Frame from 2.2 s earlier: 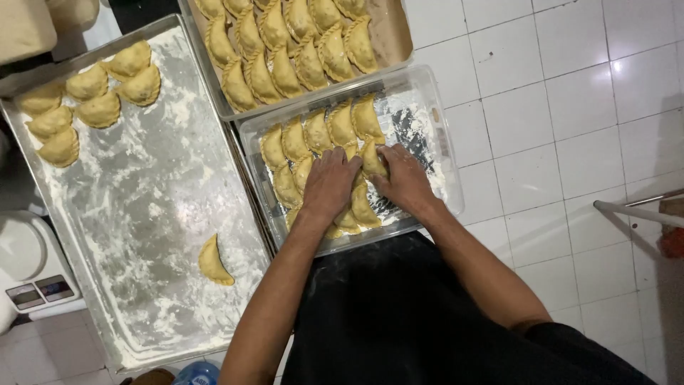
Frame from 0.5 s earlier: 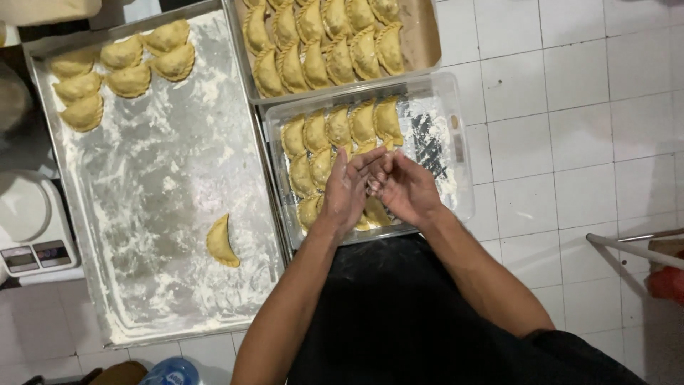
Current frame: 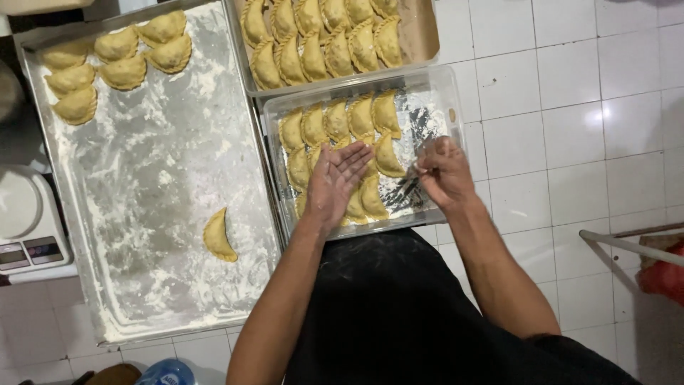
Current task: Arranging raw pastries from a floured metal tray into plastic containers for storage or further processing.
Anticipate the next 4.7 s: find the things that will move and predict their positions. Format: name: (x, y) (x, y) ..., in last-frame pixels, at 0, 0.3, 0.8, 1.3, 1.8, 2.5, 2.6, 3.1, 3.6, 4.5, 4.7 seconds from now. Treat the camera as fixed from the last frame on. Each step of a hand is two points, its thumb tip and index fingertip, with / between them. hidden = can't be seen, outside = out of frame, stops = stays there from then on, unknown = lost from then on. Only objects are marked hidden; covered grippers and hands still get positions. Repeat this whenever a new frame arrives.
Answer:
left hand: (320, 143)/(362, 142) (318, 144)/(355, 143) (321, 154)/(349, 152) (323, 153)/(348, 149) (331, 157)/(351, 151) (389, 232)/(388, 225) (388, 231)/(384, 225) (386, 237)/(380, 224) (384, 235)/(377, 223) stops
right hand: (419, 162)/(446, 155) (430, 158)/(444, 146) (401, 128)/(421, 107) (403, 115)/(416, 91) (410, 206)/(409, 182) (431, 222)/(428, 204) (435, 224)/(423, 204) (428, 219)/(408, 200) (426, 224)/(403, 182) (429, 216)/(413, 192) (413, 211)/(397, 194)

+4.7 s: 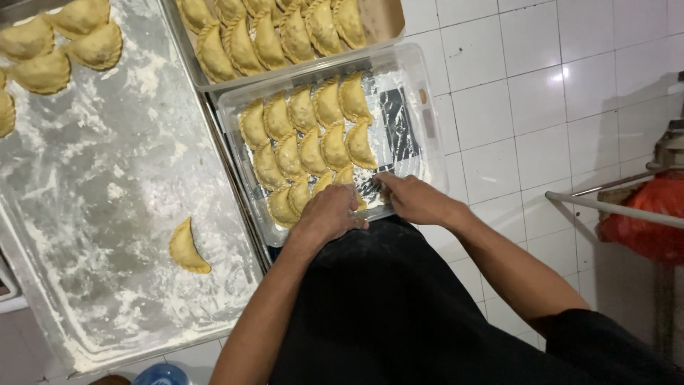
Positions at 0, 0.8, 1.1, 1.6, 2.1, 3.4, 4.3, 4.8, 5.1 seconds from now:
left hand: (366, 227)/(355, 213) (366, 226)/(355, 212) (368, 227)/(356, 213) (367, 226)/(355, 212) (367, 226)/(354, 212) (368, 225)/(354, 210) (355, 187)/(338, 149) (354, 181)/(339, 145) (351, 183)/(340, 145)
right hand: (393, 200)/(374, 182) (380, 195)/(370, 193) (404, 161)/(402, 159) (404, 154)/(405, 155) (361, 155)/(369, 142) (354, 148)/(368, 133) (356, 147)/(362, 132) (357, 149)/(363, 138) (358, 149)/(364, 139)

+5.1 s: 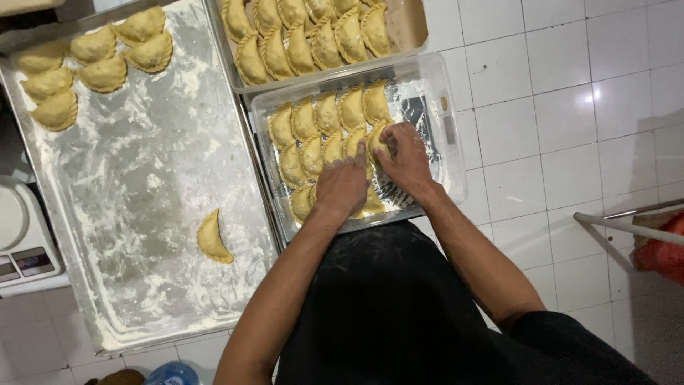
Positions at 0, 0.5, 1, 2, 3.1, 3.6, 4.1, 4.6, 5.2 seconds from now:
crescent-shaped raw pastry: (211, 237) (211, 237) (211, 237) (211, 237) (200, 251) (197, 254) (166, 281) (166, 281) (202, 243)
left hand: (370, 183)/(360, 147) (378, 189)/(362, 154) (349, 192)/(352, 186) (208, 265)/(232, 262) (196, 277)/(184, 264) (189, 266)/(187, 249) (202, 287)/(170, 254) (157, 261)/(145, 237) (223, 249)/(194, 231)
right hand: (378, 152)/(384, 143) (380, 149)/(387, 147) (346, 175)/(348, 183) (241, 263)/(244, 258) (211, 284)/(212, 270) (219, 250)/(224, 263) (176, 288)/(163, 246) (215, 248)/(223, 254) (248, 265)/(248, 258)

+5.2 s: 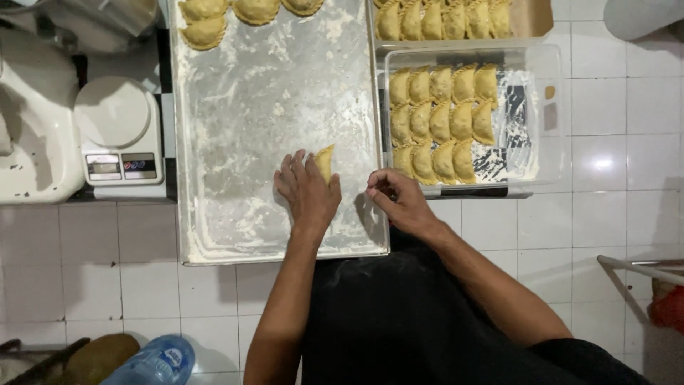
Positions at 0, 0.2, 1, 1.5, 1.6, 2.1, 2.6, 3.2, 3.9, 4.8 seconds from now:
crescent-shaped raw pastry: (323, 167) (323, 165) (318, 175) (315, 182) (314, 181) (326, 190) (324, 215) (331, 231) (340, 230) (512, 144)
left hand: (335, 179)/(310, 158) (332, 179)/(311, 161) (325, 190)/(312, 169) (321, 194)/(316, 169) (322, 192)/(316, 168) (343, 198)/(327, 170) (317, 208)/(320, 192) (325, 212)/(327, 202) (334, 208)/(333, 204) (481, 140)/(466, 140)
right hand: (370, 191)/(369, 185) (366, 191)/(366, 185) (359, 201)/(359, 194) (354, 201)/(355, 193) (350, 202)/(350, 190) (335, 195)/(326, 185) (324, 219)/(317, 206) (329, 233)/(322, 220) (338, 232)/(329, 220) (507, 153)/(500, 140)

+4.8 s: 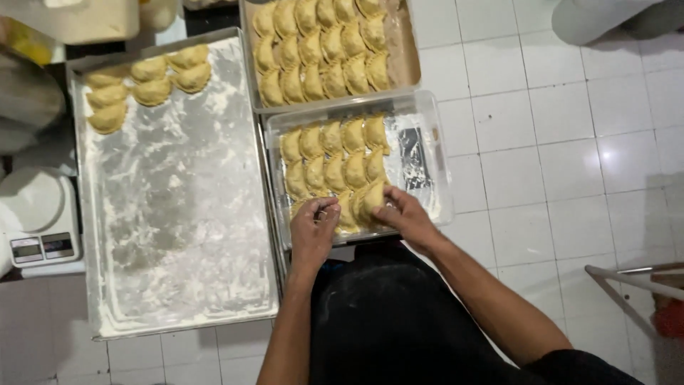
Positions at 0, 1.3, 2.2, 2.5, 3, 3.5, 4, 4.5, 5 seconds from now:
left hand: (335, 202)/(334, 198) (364, 218)/(360, 207) (368, 219)/(370, 212) stops
right hand: (368, 209)/(371, 193) (380, 207)/(390, 199) (378, 209)/(388, 200) (378, 209)/(388, 200) (378, 210)/(388, 199) (377, 208)/(388, 196) (377, 208)/(387, 196) (378, 208)/(388, 195) (383, 200)/(391, 191)

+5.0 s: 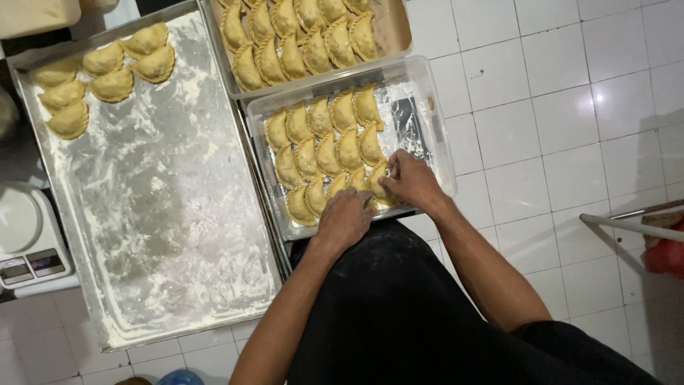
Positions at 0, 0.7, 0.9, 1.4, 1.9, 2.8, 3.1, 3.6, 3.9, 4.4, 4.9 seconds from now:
left hand: (373, 209)/(369, 195) (368, 211)/(366, 195) (369, 210)/(366, 195) (369, 210)/(365, 193) (369, 210)/(365, 194) (369, 207)/(365, 191) (369, 196)/(367, 182) (359, 163)/(357, 156) (360, 168)/(357, 162) (336, 156)/(345, 156) (281, 140)/(317, 132)
right hand: (383, 183)/(390, 171) (362, 154)/(378, 140) (362, 154)/(378, 141) (364, 154)/(378, 142) (364, 154)/(378, 143) (374, 154)/(383, 144) (380, 152)/(386, 155) (407, 122)/(406, 144) (391, 155)/(410, 149) (356, 181)/(375, 169) (302, 172)/(308, 167)

